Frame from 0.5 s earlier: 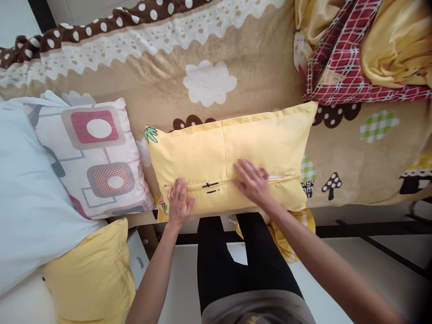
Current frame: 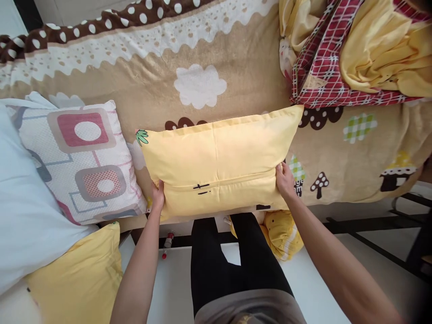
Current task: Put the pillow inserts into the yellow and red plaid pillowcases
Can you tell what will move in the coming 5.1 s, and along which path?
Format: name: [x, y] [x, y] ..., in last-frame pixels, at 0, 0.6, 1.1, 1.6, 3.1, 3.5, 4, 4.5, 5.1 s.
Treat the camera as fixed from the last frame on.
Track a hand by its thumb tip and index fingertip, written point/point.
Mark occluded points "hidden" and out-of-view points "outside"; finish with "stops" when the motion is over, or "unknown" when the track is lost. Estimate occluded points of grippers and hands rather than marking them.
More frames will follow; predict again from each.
yellow pillow with bunny print: [219, 167] [219, 168] [218, 165] [217, 165] [217, 170] [220, 165] [219, 161] [220, 160] [222, 158]
left hand: [158, 179]/[157, 178] [158, 179]/[149, 174] [187, 168]/[178, 157] [180, 169]/[170, 160] [214, 161]/[211, 148] [213, 158]/[211, 145] [215, 154]/[213, 143] stops
right hand: [277, 163]/[277, 162] [286, 157]/[290, 148] [235, 164]/[238, 147] [252, 160]/[257, 145] [220, 163]/[216, 149] [230, 148]/[230, 133] [257, 127]/[257, 112] [272, 119]/[272, 106] [228, 149]/[229, 134]

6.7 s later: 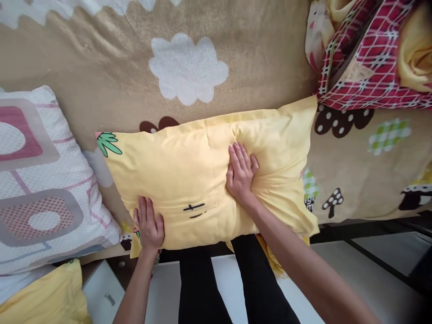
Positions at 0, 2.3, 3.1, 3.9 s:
right hand: [228, 169]/[230, 145] [297, 213]/[303, 221] [321, 218]/[321, 221] [267, 192]/[280, 174]

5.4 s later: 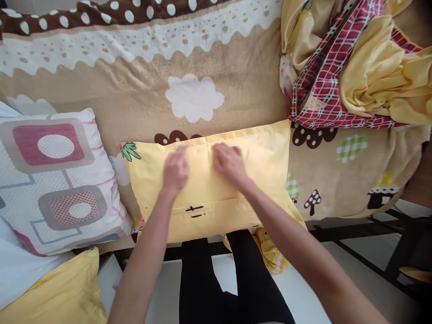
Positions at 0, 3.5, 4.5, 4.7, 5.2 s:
yellow pillow with bunny print: [212, 185] [202, 191] [206, 194] [207, 200] [206, 193]
left hand: [182, 159]/[182, 146] [132, 238]/[135, 236] [148, 223]/[127, 214] [162, 216]/[150, 198] [177, 173]/[170, 160]
right hand: [222, 155]/[217, 146] [320, 229]/[320, 235] [288, 205]/[289, 185] [264, 208]/[266, 190] [217, 172]/[214, 158]

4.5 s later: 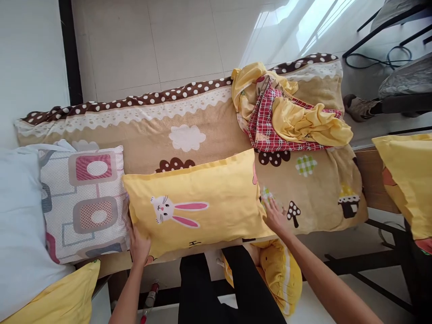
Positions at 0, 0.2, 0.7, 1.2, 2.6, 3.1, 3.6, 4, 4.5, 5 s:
yellow pillow with bunny print: [197, 203] [195, 202] [196, 201] [195, 200] [196, 199] [191, 190] [195, 195] [197, 196] [201, 201] [200, 199]
left hand: [149, 231]/[132, 222] [161, 217]/[153, 202] [174, 185]/[170, 177] [158, 181]/[152, 178] [154, 175]/[147, 172] [162, 181]/[156, 171] [182, 202]/[179, 190] [174, 206]/[170, 194] stops
right hand: [265, 212]/[262, 195] [238, 209]/[236, 192] [203, 183]/[201, 174] [218, 168]/[218, 162] [227, 165]/[223, 159] [215, 190]/[207, 176] [258, 172]/[266, 160] [220, 200]/[218, 187] [223, 202]/[222, 192] [245, 208]/[245, 199]

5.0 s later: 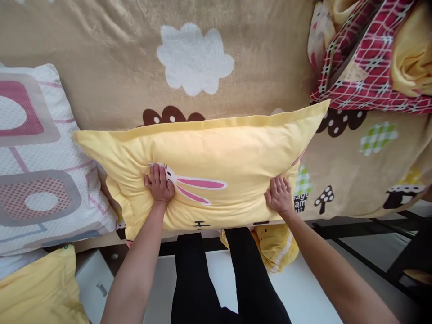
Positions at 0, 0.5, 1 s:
left hand: [170, 181]/[160, 166] [160, 189]/[153, 172] [133, 228]/[111, 222]
right hand: [264, 190]/[265, 177] [196, 203]/[190, 188] [196, 194]/[193, 180]

